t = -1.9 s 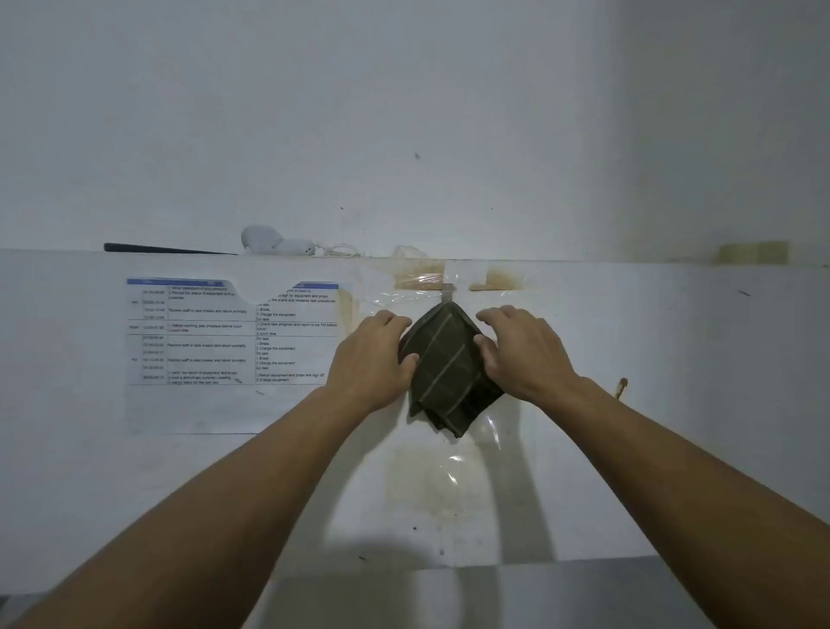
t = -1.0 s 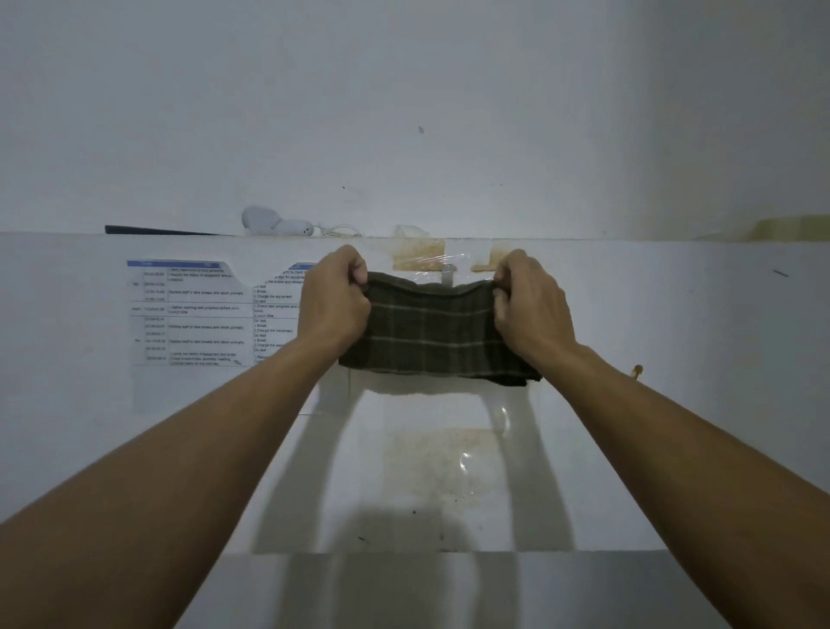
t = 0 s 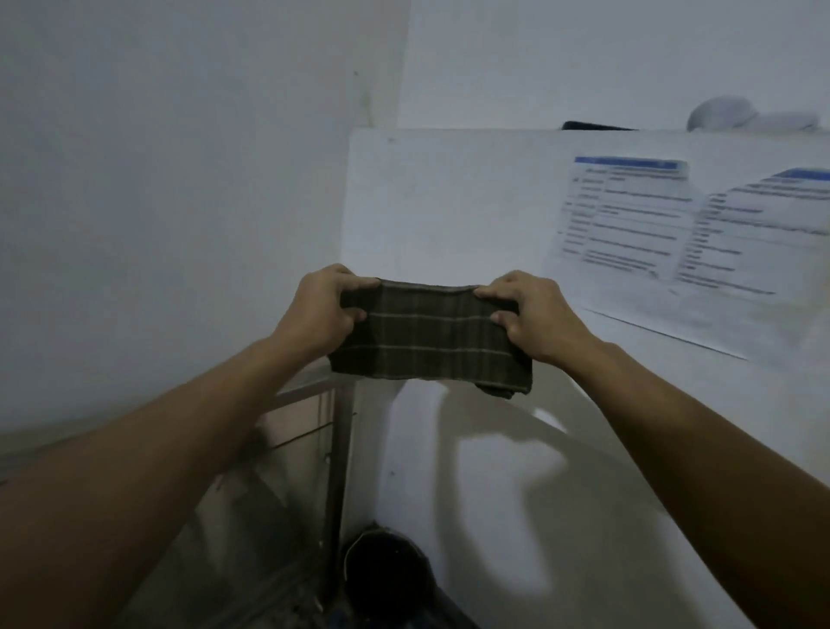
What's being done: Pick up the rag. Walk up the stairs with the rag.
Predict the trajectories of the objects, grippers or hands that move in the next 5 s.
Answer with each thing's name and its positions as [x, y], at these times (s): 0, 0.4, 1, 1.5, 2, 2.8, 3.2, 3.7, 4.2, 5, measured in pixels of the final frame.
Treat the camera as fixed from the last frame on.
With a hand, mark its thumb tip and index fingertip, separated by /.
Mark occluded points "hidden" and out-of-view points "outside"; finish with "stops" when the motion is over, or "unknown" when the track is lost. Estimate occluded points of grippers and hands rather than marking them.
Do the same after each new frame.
green plaid rag: [431, 335] [233, 355] outside hidden hidden hidden hidden hidden hidden hidden
left hand: [359, 310]/[374, 284] [140, 351]/[152, 320] outside unknown
right hand: [496, 314]/[480, 291] [297, 318]/[278, 305] outside unknown

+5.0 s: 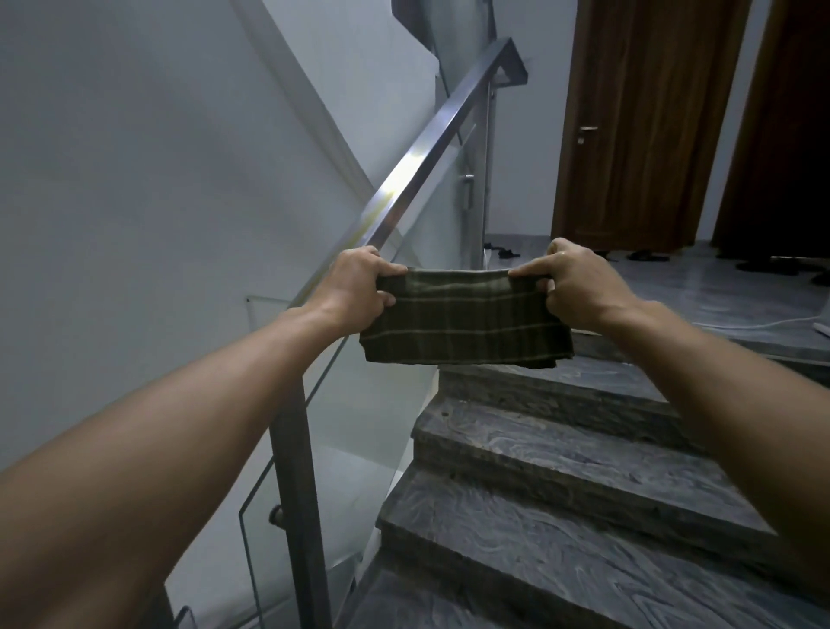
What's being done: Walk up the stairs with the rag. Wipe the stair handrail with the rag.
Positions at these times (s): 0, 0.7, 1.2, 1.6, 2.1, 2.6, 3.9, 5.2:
green plaid rag: [466, 318] [414, 191] [426, 166] [431, 147] [430, 150] [422, 148] [360, 245] [122, 580]
left hand: [395, 295]/[403, 264] [360, 179]/[364, 158] [390, 161]/[384, 145] [406, 147]/[398, 140] [439, 146]/[423, 131] [434, 158]/[415, 136] [367, 262]/[341, 227] outside/[40, 619]
right hand: [538, 281]/[511, 270] [457, 152]/[447, 149] [456, 125]/[448, 128] [449, 102]/[440, 106] [446, 110]/[440, 118] [438, 139]/[424, 119] [382, 230]/[357, 215] [156, 562]/[104, 524]

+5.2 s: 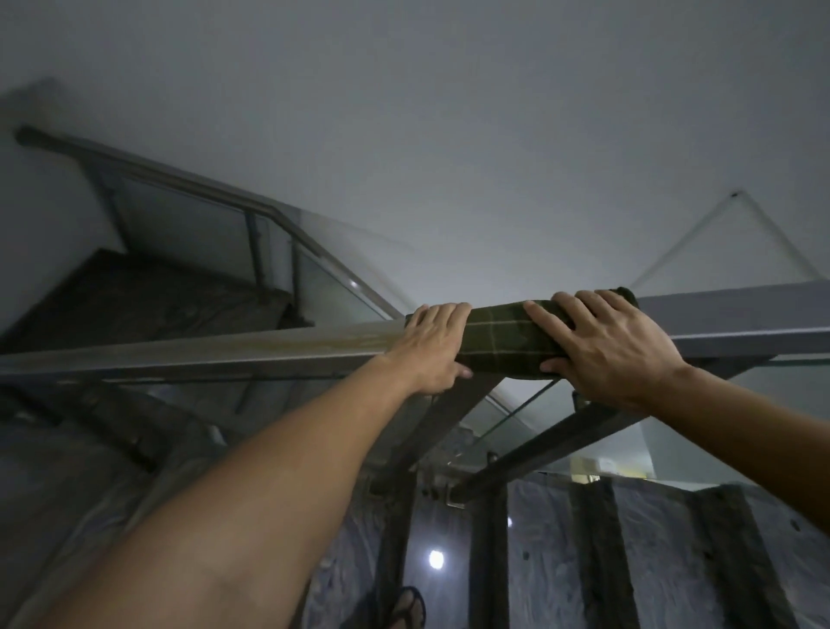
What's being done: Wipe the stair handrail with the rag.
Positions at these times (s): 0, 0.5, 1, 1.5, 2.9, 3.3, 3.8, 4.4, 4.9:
green plaid rag: [512, 338] [373, 345] [234, 353] [178, 359] [47, 367] [15, 369] [11, 371] outside outside
left hand: [472, 373]/[473, 308] [342, 376]/[344, 317] [214, 378]/[209, 321] [155, 374]/[154, 334] [26, 382]/[23, 346] [0, 388]/outside outside/[4, 354] outside outside
right hand: [539, 357]/[536, 300] [384, 370]/[388, 314] [238, 371]/[241, 327] [182, 382]/[185, 343] [41, 382]/[57, 352] outside/[34, 357] [10, 381]/[30, 356] outside/[25, 351] outside

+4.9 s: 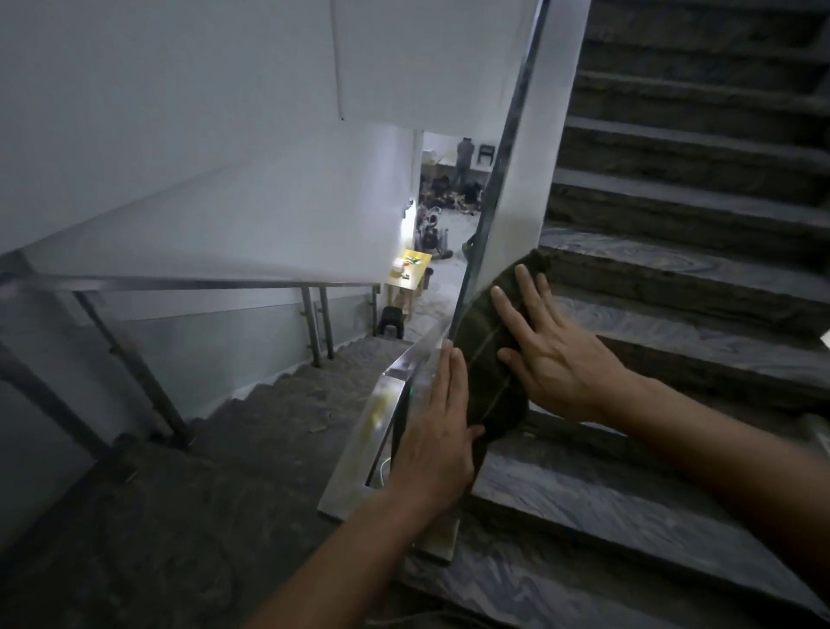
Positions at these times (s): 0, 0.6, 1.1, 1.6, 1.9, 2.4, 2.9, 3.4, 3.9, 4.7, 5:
green plaid rag: [486, 361] [476, 372] [452, 426] [409, 467] [414, 495] [387, 530] [368, 516] [370, 505] [349, 479] [372, 430] [369, 426]
left hand: [482, 421]/[453, 344] [457, 431]/[449, 359] [425, 471]/[426, 412] [374, 484]/[410, 447] [376, 530]/[414, 489] [350, 539]/[385, 496] [349, 547]/[373, 489] [354, 514]/[373, 471] [355, 462]/[379, 434] [386, 407]/[406, 389] [382, 399]/[393, 379]
right hand: [495, 348]/[498, 284] [472, 374]/[503, 311] [452, 427]/[496, 380] [403, 461]/[455, 452] [414, 502]/[454, 473] [400, 540]/[438, 514] [395, 535]/[422, 506] [386, 529]/[423, 508] [326, 510]/[363, 495] [335, 463]/[366, 454] [339, 451]/[371, 426]

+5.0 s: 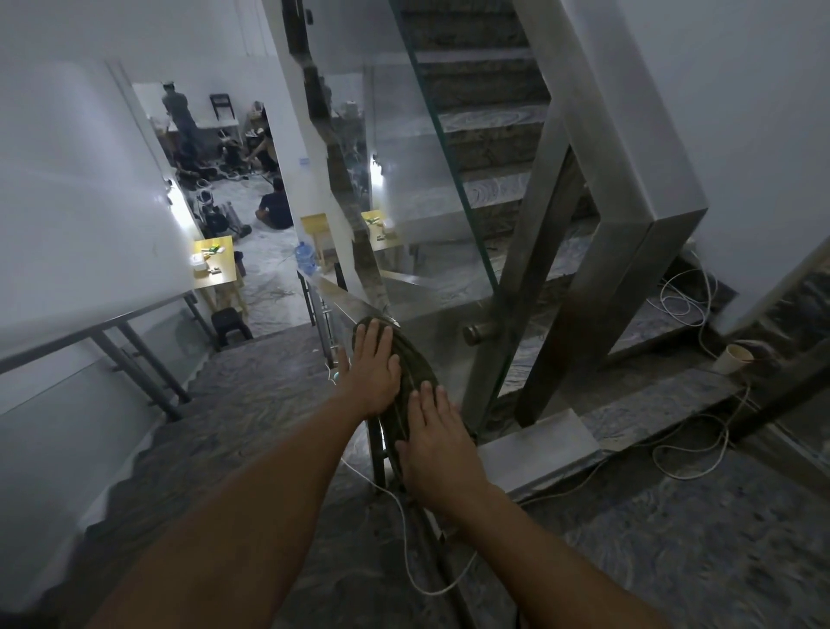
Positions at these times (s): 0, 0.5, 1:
green plaid rag: [406, 390] [419, 429] [457, 471]
left hand: [396, 352]/[386, 325] [406, 400]/[383, 362] [454, 456]/[426, 410]
right hand: [399, 441]/[416, 386] [418, 522]/[429, 452] [539, 532]/[510, 484]

